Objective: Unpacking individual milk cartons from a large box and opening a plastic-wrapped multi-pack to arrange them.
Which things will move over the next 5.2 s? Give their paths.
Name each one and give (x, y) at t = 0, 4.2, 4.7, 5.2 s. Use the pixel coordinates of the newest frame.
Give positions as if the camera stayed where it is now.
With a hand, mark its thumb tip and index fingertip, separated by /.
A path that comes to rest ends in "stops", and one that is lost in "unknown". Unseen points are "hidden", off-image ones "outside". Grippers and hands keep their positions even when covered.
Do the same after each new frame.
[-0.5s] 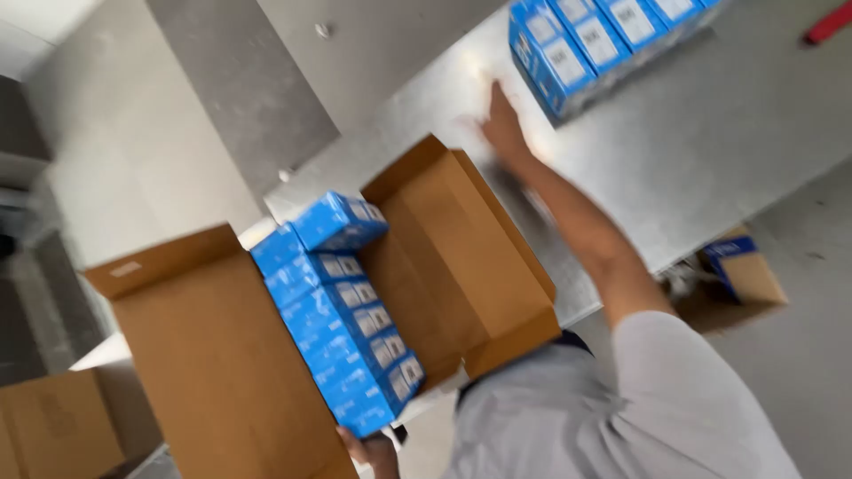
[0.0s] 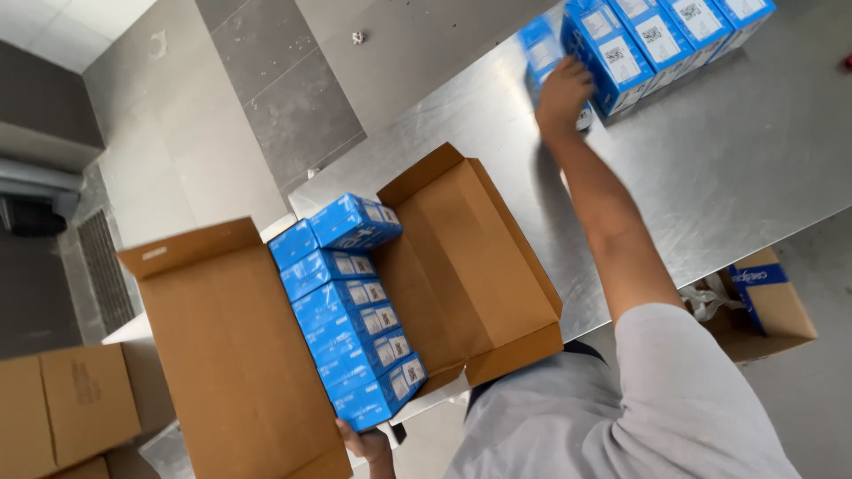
blue milk carton: (542, 56) (366, 274) stops
blue milk carton: (654, 37) (573, 52) (555, 67) (446, 319)
right hand: (543, 94)/(582, 60) (573, 64)/outside (584, 62)/(610, 45) (505, 284)/(500, 248)

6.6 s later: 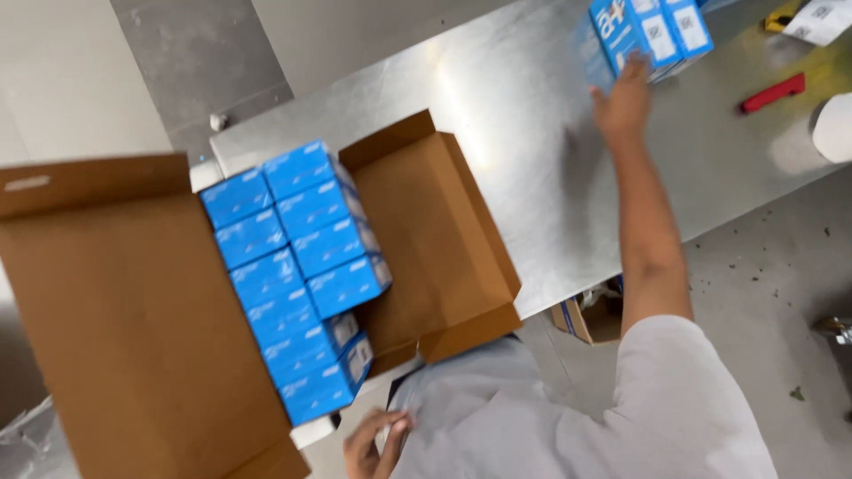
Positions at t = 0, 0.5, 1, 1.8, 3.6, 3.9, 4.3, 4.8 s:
blue milk carton: (634, 37) outside (600, 22) (421, 285) (383, 289) stops
blue milk carton: (686, 29) (686, 29) (686, 29) (686, 29) (617, 39) (598, 109) (477, 300) (468, 309)
right hand: (584, 86)/(635, 51) (615, 46)/(671, 7) (612, 62)/(598, 49) (425, 301)/(430, 282) (610, 47)/(612, 52) (581, 156)/(566, 136) (473, 293)/(473, 269) (461, 307)/(463, 280)

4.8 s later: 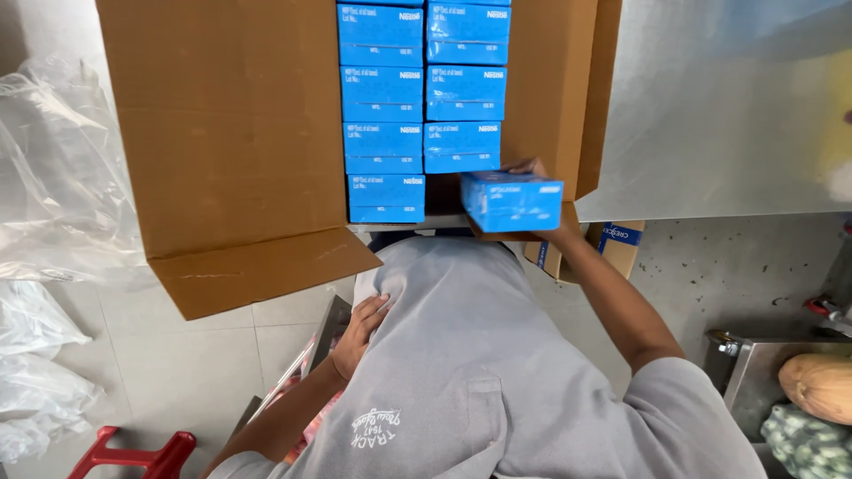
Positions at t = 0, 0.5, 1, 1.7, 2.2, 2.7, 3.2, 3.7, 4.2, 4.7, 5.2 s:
blue cardboard milk case with brown interior: (393, 113) (393, 113) (400, 87) (382, 88) (404, 48) (395, 39) (384, 47) (398, 25) (401, 72) (411, 78) (454, 97)
blue milk carton: (513, 202) (478, 194) (474, 190) (461, 174) stops
left hand: (395, 349)/(396, 327) (367, 324)/(354, 269) (388, 218)/(373, 200) (379, 233)/(363, 231) (425, 211)/(397, 204) (482, 191)/(462, 186) (480, 190)/(479, 186) (450, 194)/(462, 186) (466, 228)/(421, 215) (452, 230)/(359, 229) (455, 236)/(370, 216)
right hand: (498, 200)/(512, 175) (481, 224)/(481, 198) (485, 226)/(471, 211) (544, 184)/(578, 162) (587, 146)/(583, 153) (602, 76)/(613, 74) outside outside outside outside outside

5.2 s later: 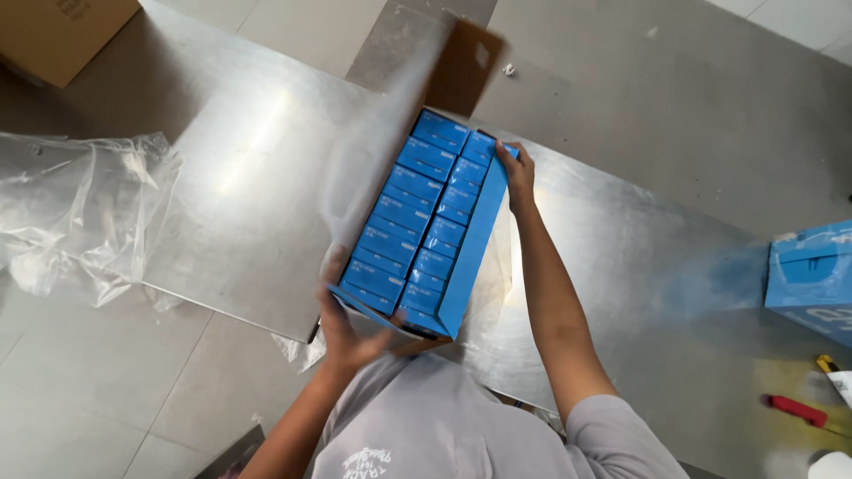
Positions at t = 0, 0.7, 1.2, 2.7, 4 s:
blue cardboard milk case with brown interior: (426, 220) (432, 227) (410, 225) (435, 294) (209, 146)
left hand: (390, 312)/(331, 265) (403, 371)/(408, 293) (439, 358)/(382, 304) (392, 201)/(399, 188) (318, 310)/(318, 318)
right hand: (498, 143)/(499, 150) (537, 136)/(515, 140) (503, 136)/(494, 147) (461, 350)/(468, 342) (302, 254)/(323, 207)

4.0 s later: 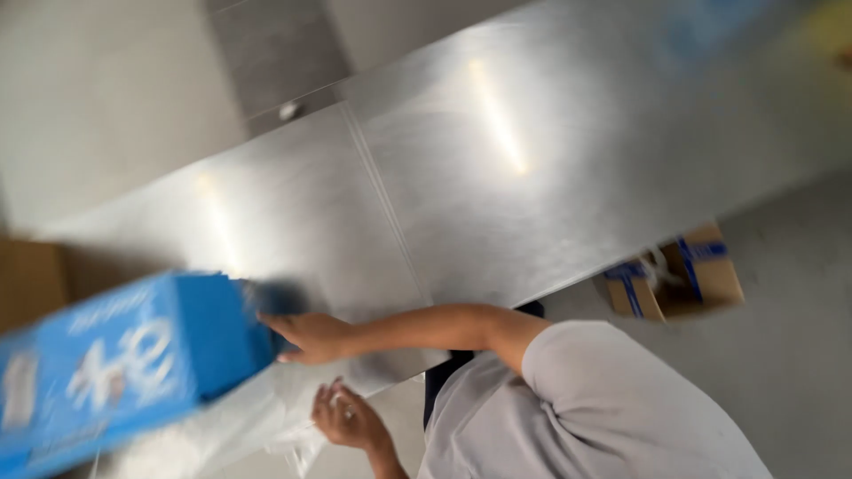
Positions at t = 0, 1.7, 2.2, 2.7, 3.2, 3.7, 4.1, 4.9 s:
right hand: (278, 363)/(266, 311) (851, 104)/outside outside outside outside outside outside outside

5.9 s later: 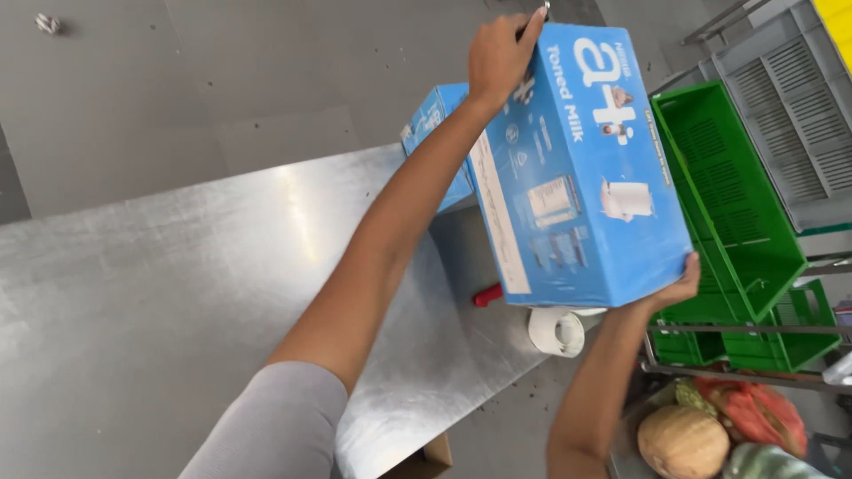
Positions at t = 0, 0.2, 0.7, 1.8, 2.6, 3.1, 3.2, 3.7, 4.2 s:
plastic-wrapped blue milk multi-pack: (579, 166) (571, 163) (573, 199) (561, 214) (553, 351) (458, 447) (431, 452) (421, 402) (404, 385)
left hand: (535, 25)/(523, 33) (497, 180)/(488, 152) (528, 333)/(520, 279) (500, 344)/(504, 299) outside outside outside outside outside
right hand: (691, 251)/(668, 221) (666, 279)/(649, 240) (613, 320)/(599, 287) (677, 159)/(673, 170) (648, 362)/(648, 350) outside/(549, 464) outside/(520, 466) outside outside

